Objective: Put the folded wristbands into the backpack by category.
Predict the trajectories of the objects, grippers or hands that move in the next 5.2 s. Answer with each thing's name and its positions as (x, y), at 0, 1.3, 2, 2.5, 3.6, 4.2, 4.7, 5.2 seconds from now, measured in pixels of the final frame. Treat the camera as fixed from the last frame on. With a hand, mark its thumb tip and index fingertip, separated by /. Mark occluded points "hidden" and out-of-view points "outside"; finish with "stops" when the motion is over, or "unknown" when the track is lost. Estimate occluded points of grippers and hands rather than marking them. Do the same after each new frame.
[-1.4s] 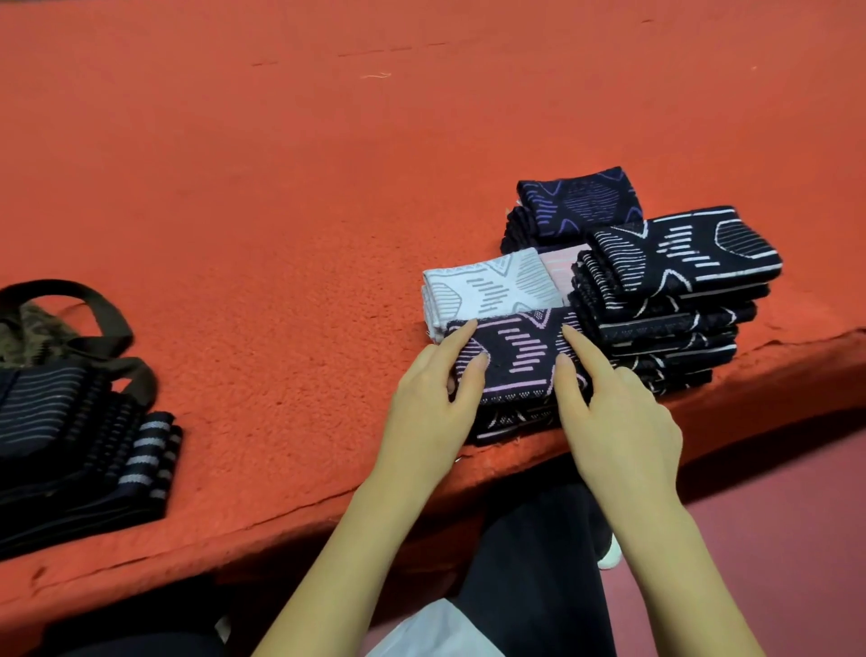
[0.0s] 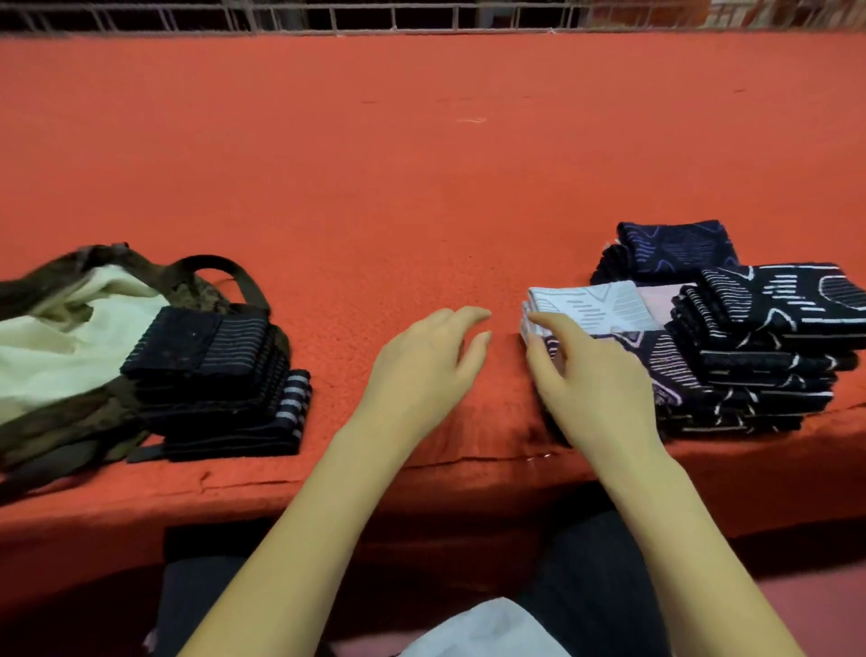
black and gray striped wristband stack: (216, 382) (231, 378) (262, 353) (77, 290) (98, 314) (117, 302) (102, 304) (102, 304)
olive leopard-print bag: (88, 359) (88, 359) (88, 359) (88, 359) (88, 359) (75, 347) (35, 351) (35, 351)
left hand: (488, 330)/(492, 304) (211, 401)/(212, 332) (233, 394)/(242, 286) (29, 310)/(29, 232) (9, 256)/outside (84, 310)/(97, 251) (53, 321)/(62, 243) (60, 313)/(58, 251)
right hand: (528, 330)/(525, 305) (218, 419)/(221, 330) (239, 386)/(243, 316) (47, 296)/(63, 251) (81, 330)/(68, 263) (189, 235)/(152, 225) (95, 327)/(87, 253) (92, 303)/(82, 260)

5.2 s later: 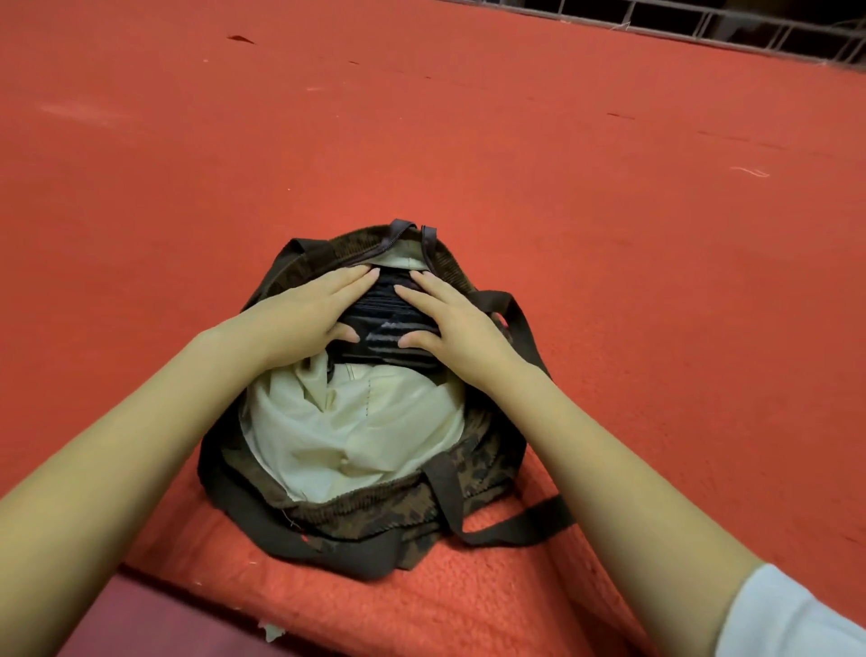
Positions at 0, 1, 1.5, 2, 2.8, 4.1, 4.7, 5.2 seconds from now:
black and gray striped wristband stack: (383, 320) (390, 286) stops
black and pink patterned wristband stack: outside outside outside outside outside (373, 392) (378, 350) (369, 359)
left hand: (359, 330)/(378, 261) (772, 479)/(790, 416) outside outside outside (383, 450)/(385, 337) (364, 403)/(359, 284) (347, 406)/(353, 303)
right hand: (398, 335)/(397, 279) (796, 501)/(786, 432) outside outside outside (402, 418)/(400, 336) (383, 381)/(385, 300) (399, 408)/(383, 310)

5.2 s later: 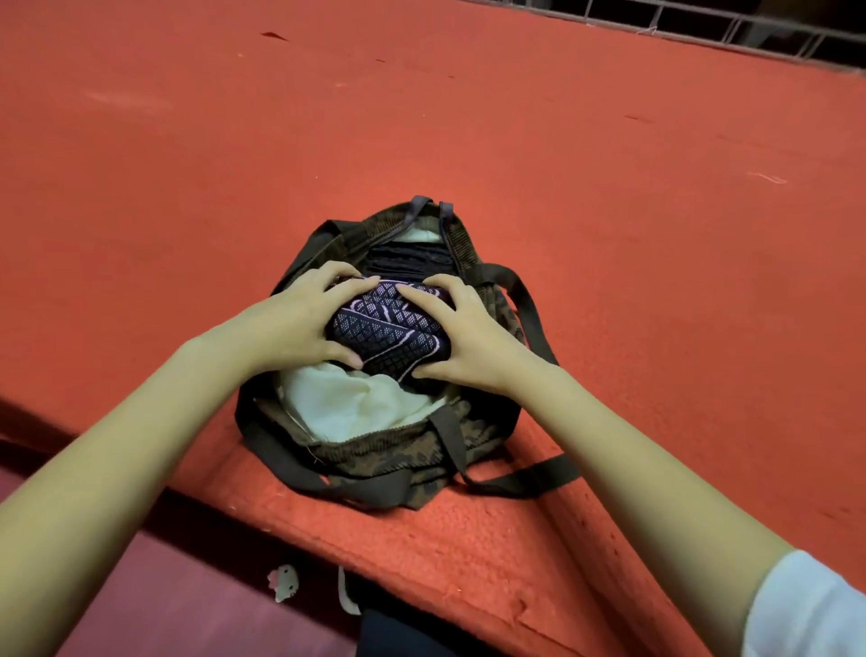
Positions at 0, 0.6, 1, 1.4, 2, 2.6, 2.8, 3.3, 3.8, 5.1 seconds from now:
black and pink patterned wristband stack: (388, 329) (386, 341) (381, 332) (387, 334) (402, 343) stops
white patterned wristband stack: outside outside outside outside outside outside outside outside outside (789, 552)
left hand: (368, 367)/(377, 277) (361, 371)/(388, 285) (368, 333)/(381, 273) (363, 324)/(380, 280) (428, 314)/(434, 281) outside outside outside outside (858, 633)/outside
right hand: (415, 372)/(404, 283) (408, 380)/(399, 296) (408, 355)/(395, 290) (409, 337)/(406, 291) (516, 345)/(507, 308) outside outside outside outside outside

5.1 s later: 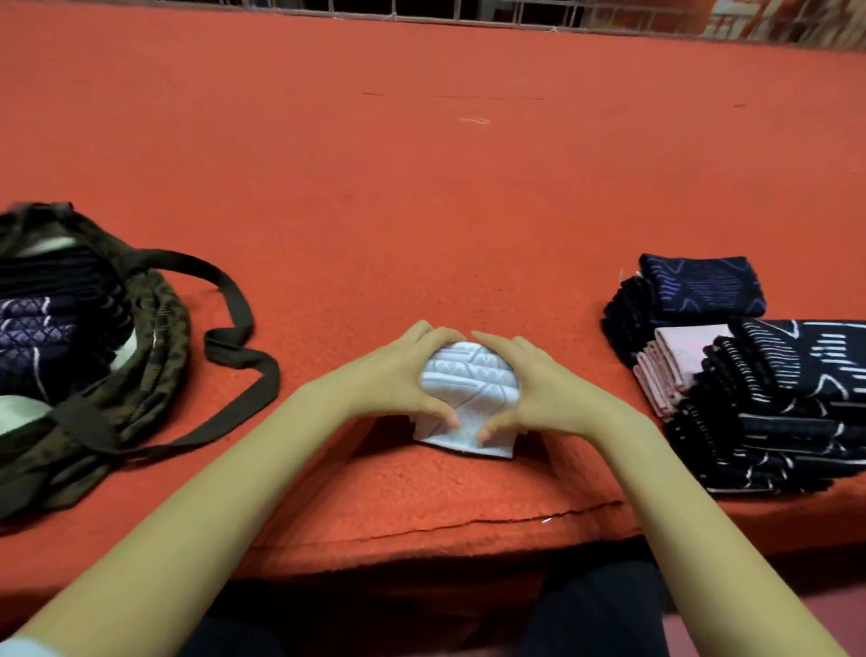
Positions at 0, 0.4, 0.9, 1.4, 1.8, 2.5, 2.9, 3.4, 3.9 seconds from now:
white patterned wristband stack: (467, 393) (370, 357) outside outside outside outside outside outside outside
olive leopard-print bag: (81, 366) (81, 366) (81, 366) (81, 366) (106, 386) (143, 387) (156, 383) (173, 377) (173, 377)
left hand: (460, 424)/(467, 342) (350, 386)/(356, 297) outside outside (45, 486)/(31, 428) outside outside outside outside
right hand: (475, 435)/(471, 330) (373, 384)/(369, 281) outside outside outside outside outside outside outside/(0, 359)

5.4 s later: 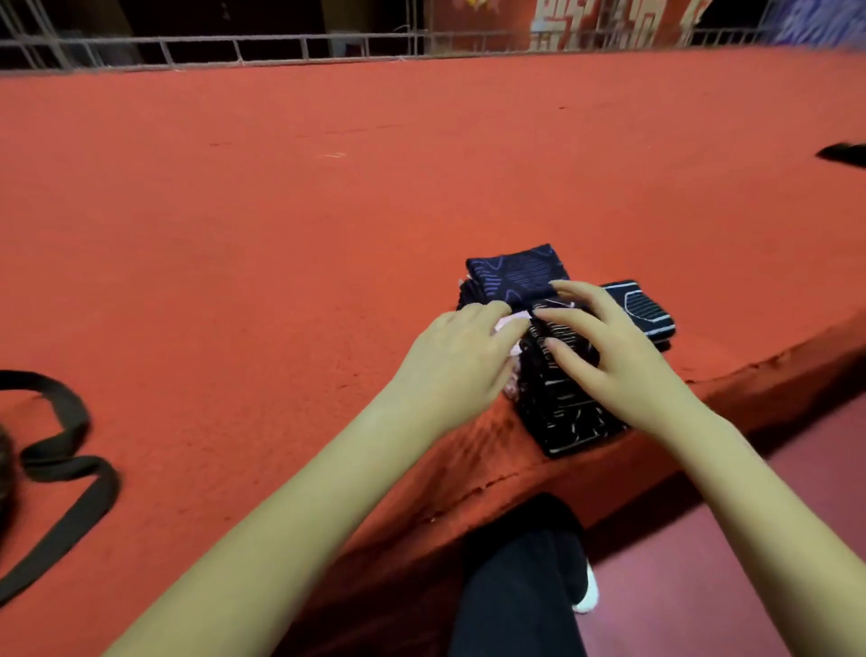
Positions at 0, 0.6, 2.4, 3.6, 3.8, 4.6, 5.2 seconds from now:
black and white patterned wristband stack: (589, 373) (594, 366) (268, 458) outside outside outside outside
olive leopard-print bag: (40, 500) (40, 500) (40, 500) (40, 500) (40, 500) (10, 574) outside
left hand: (506, 359)/(509, 329) (572, 470)/(580, 339) (272, 516)/(240, 372) outside outside outside outside
right hand: (547, 340)/(534, 313) (590, 465)/(587, 332) (269, 499)/(244, 375) outside outside outside outside

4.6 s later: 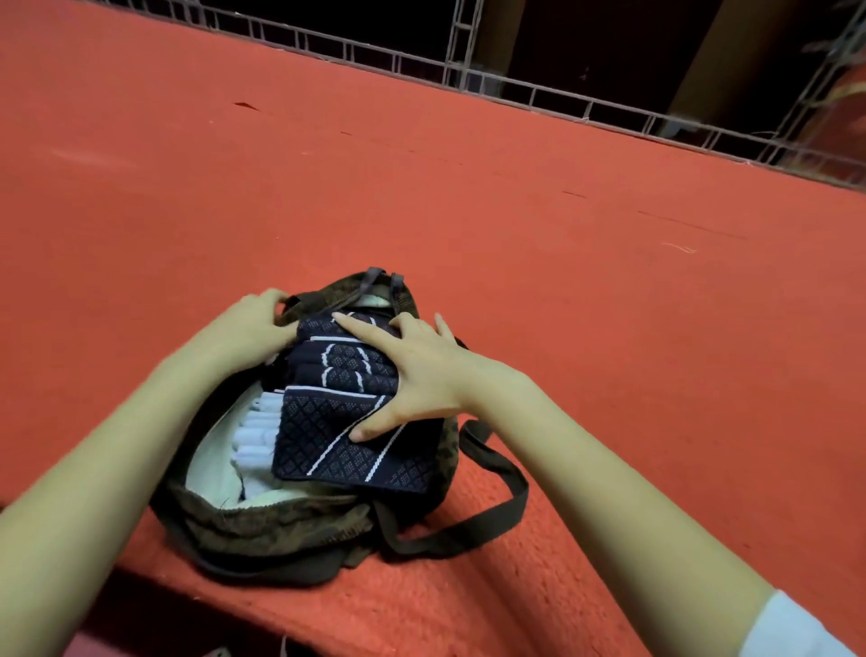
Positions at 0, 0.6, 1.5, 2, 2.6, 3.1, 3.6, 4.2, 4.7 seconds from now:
black and white patterned wristband stack: (355, 404) (335, 335) (336, 337) (343, 339) (331, 334) (337, 340) (339, 335) (319, 324) hidden
olive leopard-print bag: (309, 440) (330, 397) (324, 409) (331, 400) (330, 375) (326, 381) stops
left hand: (304, 324)/(290, 303) (292, 198)/(276, 227) (365, 378)/(391, 268) (373, 380)/(396, 274) (257, 180)/(251, 181) (316, 401)/(341, 277) (297, 381)/(326, 279) (449, 350)/(461, 285) (824, 475)/(808, 428)
right hand: (347, 433)/(337, 309) (332, 345)/(310, 254) (404, 300)/(411, 321) (436, 247)/(449, 267) (310, 348)/(305, 274) (349, 396)/(351, 275) (354, 374)/(355, 275) (481, 344)/(477, 286) outside

